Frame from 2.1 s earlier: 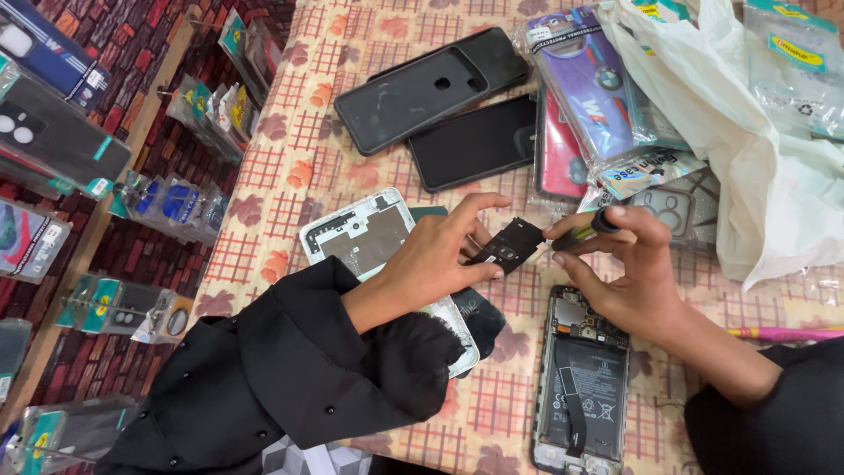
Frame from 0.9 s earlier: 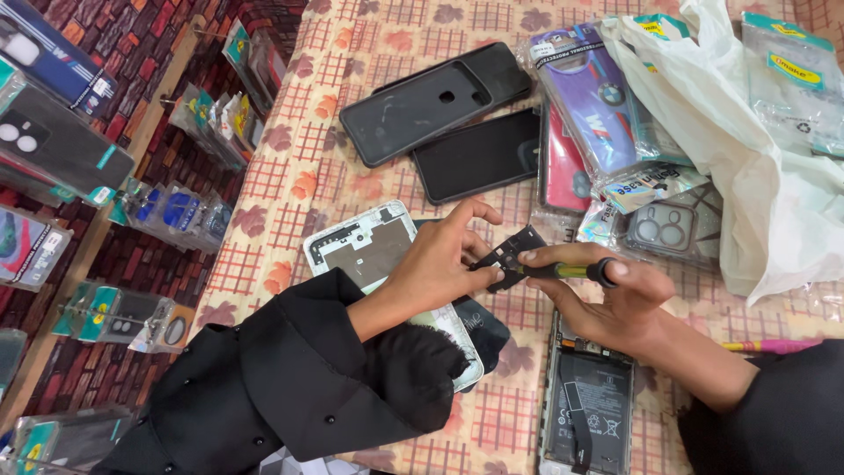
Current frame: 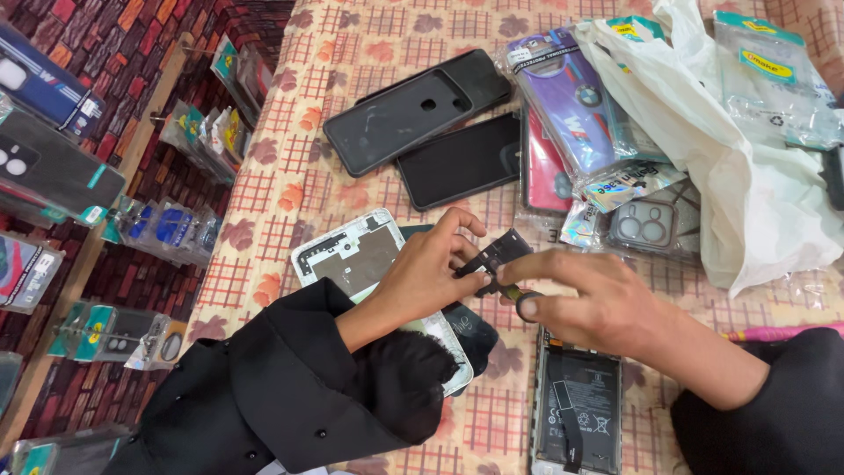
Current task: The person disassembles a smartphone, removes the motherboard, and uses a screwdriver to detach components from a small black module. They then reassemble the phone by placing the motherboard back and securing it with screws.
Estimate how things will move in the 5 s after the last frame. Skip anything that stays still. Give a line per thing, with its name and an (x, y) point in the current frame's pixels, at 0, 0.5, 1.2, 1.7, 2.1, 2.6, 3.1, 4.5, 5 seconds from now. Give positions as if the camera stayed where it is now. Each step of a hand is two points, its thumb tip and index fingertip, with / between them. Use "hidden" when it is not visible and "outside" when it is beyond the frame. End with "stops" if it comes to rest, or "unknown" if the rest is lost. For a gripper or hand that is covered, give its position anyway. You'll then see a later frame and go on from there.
small flat black phone module: (496, 257) (496, 268) (506, 292) (507, 291) (507, 294) (508, 293) (497, 275) (502, 259) (501, 261)
black and yellow-green screwdriver: (512, 293) (561, 292) (537, 251) (544, 247) (538, 244) (529, 251) (629, 200) (529, 305) (531, 296)
left hand: (484, 280)/(476, 234) (482, 279)/(483, 244) (473, 290)/(483, 280) (474, 292)/(482, 283) (477, 293)/(482, 285) (478, 294)/(485, 284) (488, 287)/(485, 267) (484, 279)/(478, 252) (484, 281)/(469, 256)
right hand: (530, 309)/(529, 296) (551, 299)/(614, 299) (529, 274)/(579, 227) (530, 271)/(581, 226) (530, 268)/(569, 219) (522, 272)/(551, 227) (592, 225)/(686, 173) (531, 314)/(517, 294) (527, 300)/(552, 305)

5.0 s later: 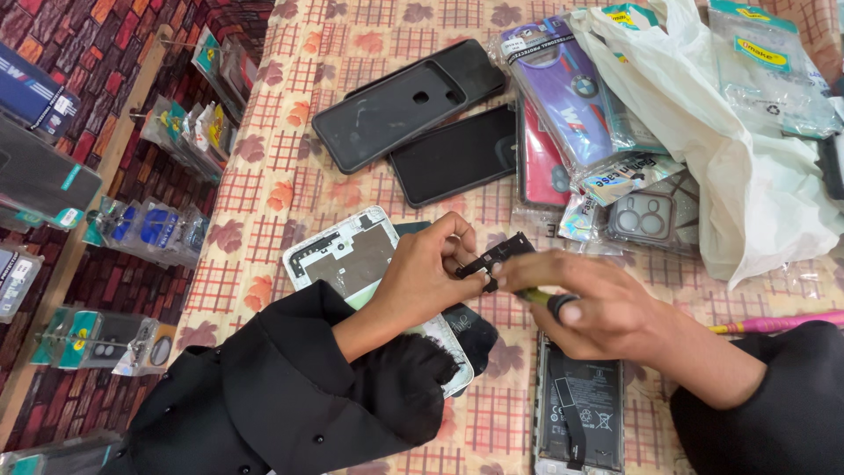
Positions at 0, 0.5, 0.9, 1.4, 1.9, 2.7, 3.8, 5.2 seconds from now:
black and yellow-green screwdriver: (533, 294) (517, 336) (529, 302) (544, 279) (569, 288) (558, 289) (552, 291) (562, 210)
left hand: (482, 277)/(466, 252) (484, 276)/(464, 250) (483, 270)/(465, 240) (482, 273)/(476, 225) (480, 269)/(478, 232) (485, 269)/(481, 236) stops
right hand: (528, 298)/(557, 304) (532, 380)/(515, 319) (513, 303)/(545, 330) (506, 285)/(557, 266) (540, 296)/(572, 275) (534, 295)/(550, 278) (531, 290)/(574, 293) (552, 235)/(606, 166)

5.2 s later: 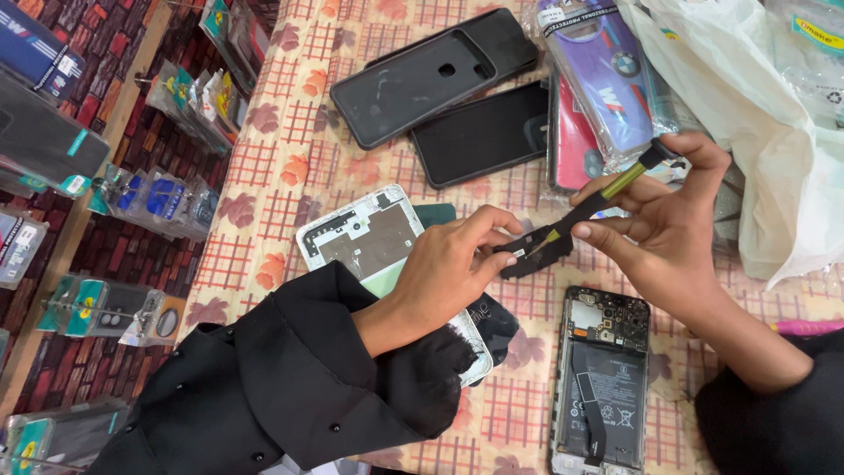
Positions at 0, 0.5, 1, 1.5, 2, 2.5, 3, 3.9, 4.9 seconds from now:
black and yellow-green screwdriver: (600, 198) (595, 211) (597, 218) (608, 249) (588, 295) (576, 306) (585, 297) (576, 307) (570, 299)
left hand: (513, 258)/(512, 227) (511, 275)/(520, 229) (514, 272)/(515, 238) (507, 272)/(512, 241) (510, 270)/(510, 204) (509, 272)/(505, 190) (506, 272)/(500, 184) (509, 273)/(509, 188) (501, 259)/(504, 192)
right hand: (585, 224)/(654, 152) (580, 239)/(649, 166) (583, 241)/(660, 177) (575, 263)/(672, 229) (575, 301)/(639, 310) (628, 343)/(573, 285) (574, 314)/(611, 305) (628, 343)/(573, 283) (543, 308)/(606, 324)

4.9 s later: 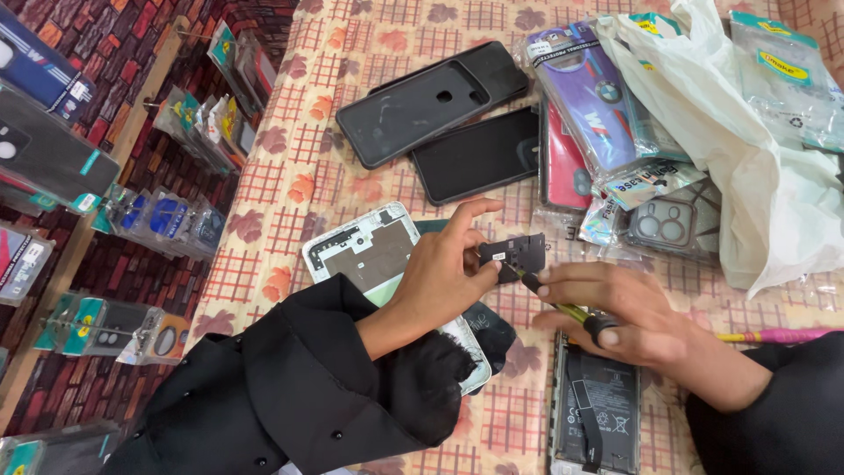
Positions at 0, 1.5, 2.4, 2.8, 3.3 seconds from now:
small flat black phone module: (512, 256) (544, 267) (532, 244) (532, 246) (553, 241)
black and yellow-green screwdriver: (561, 303) (669, 334) (656, 341) (682, 316) (797, 318)
left hand: (496, 269)/(498, 205) (507, 288)/(528, 264) (516, 262)/(511, 245) (522, 256)/(509, 247) (529, 247)/(528, 229)
right hand: (536, 313)/(593, 324) (631, 342)/(715, 331) (663, 358)/(643, 330) (646, 322)/(734, 323) (712, 331)/outside

